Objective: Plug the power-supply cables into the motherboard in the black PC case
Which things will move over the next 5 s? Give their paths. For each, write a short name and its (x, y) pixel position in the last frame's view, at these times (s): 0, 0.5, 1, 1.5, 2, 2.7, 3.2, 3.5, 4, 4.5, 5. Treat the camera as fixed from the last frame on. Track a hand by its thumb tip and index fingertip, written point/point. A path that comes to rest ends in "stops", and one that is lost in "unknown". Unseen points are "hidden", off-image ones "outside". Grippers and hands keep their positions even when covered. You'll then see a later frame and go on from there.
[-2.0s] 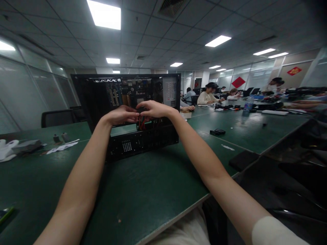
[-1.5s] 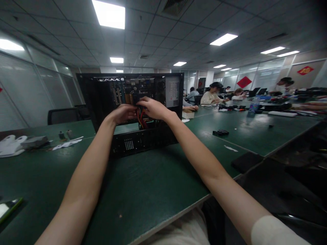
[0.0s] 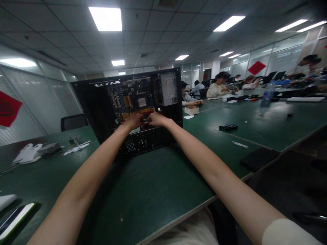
right hand: (149, 125)/(149, 124) (148, 125)/(149, 124) (149, 125)/(149, 124) (149, 125)/(149, 124) (149, 125)/(149, 124) (149, 121)/(146, 121) (147, 120)/(144, 119) (147, 121)/(145, 118) (147, 119)/(144, 117) (149, 122)/(147, 118) (152, 119)/(150, 119)

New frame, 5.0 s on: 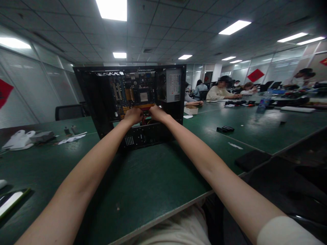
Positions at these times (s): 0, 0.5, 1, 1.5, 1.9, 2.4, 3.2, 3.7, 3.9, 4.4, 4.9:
left hand: (142, 116)/(142, 117) (142, 116)/(143, 116) (142, 115)/(142, 117) (142, 116)/(143, 117) (142, 116)/(143, 116) (142, 116)/(142, 117) (141, 115)/(142, 117) (141, 116)/(142, 117) (141, 116)/(142, 117) (141, 115)/(141, 117) (139, 116)/(137, 121)
right hand: (152, 115)/(150, 115) (153, 114)/(150, 115) (153, 114)/(151, 114) (152, 114)/(150, 115) (152, 114)/(150, 115) (151, 114)/(150, 115) (151, 114)/(150, 116) (151, 114)/(150, 115) (152, 114)/(149, 115) (149, 112)/(150, 114) (166, 126)/(169, 124)

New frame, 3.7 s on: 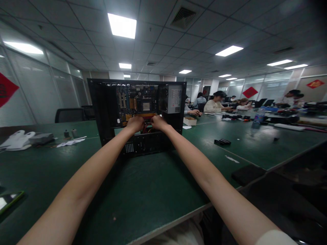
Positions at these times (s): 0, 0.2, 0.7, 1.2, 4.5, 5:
black PC case: (139, 118) (139, 118) (139, 118) (139, 117) (118, 118) (118, 117)
right hand: (153, 123)/(151, 124) (153, 122)/(151, 124) (151, 121)/(151, 123) (166, 135)/(169, 134) (98, 160)/(97, 164) (101, 155)/(101, 155)

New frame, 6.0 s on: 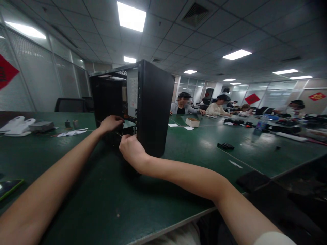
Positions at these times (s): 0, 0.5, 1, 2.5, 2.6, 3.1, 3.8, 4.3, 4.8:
black PC case: (132, 114) (135, 115) (139, 114) (145, 112) stops
multicolored power-supply cable bundle: hidden (160, 126) (160, 126) (160, 126) (160, 126) (151, 125) (157, 121) (178, 105) (203, 109)
left hand: (122, 121)/(123, 122) (130, 122)/(128, 128) (136, 127)/(132, 132) (137, 138)/(132, 135) (137, 138)/(132, 135) (141, 141)/(141, 136) (133, 132)/(132, 129) (154, 127)/(157, 114) unknown
right hand: (124, 143)/(127, 141) (143, 140)/(148, 139) (154, 135)/(159, 134) (165, 132)/(171, 132) (165, 131)/(171, 133) (150, 137)/(148, 136) (145, 110)/(147, 115) (164, 60)/(159, 89) (173, 78)/(171, 109)

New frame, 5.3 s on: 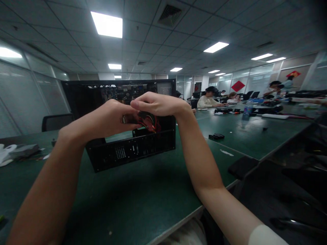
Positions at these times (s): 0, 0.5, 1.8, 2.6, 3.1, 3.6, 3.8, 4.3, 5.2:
left hand: (139, 127)/(143, 123) (139, 120)/(132, 120) (141, 118)/(136, 109) (143, 123)/(141, 109) (141, 123)/(133, 112) (140, 126)/(135, 110) (140, 125)/(137, 109) (141, 125)/(138, 110) (137, 120)/(138, 108)
right hand: (125, 105)/(140, 118) (121, 91)/(139, 109) unknown

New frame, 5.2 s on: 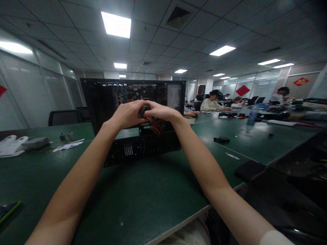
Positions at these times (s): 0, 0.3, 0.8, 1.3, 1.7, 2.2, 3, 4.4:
multicolored power-supply cable bundle: (155, 123) (152, 120) (147, 116) (144, 121) (145, 125) (145, 128) stops
left hand: (146, 119)/(148, 107) (144, 113)/(145, 106) (139, 108)/(139, 105) (137, 113)/(138, 110) (141, 119)/(142, 118) (140, 124)/(144, 122) (141, 126)/(142, 126) (142, 126)/(142, 127)
right hand: (144, 116)/(139, 109) (143, 110)/(139, 105) (147, 104)/(140, 99) (144, 113)/(140, 109) (152, 118)/(149, 118) (150, 127)/(151, 128) stops

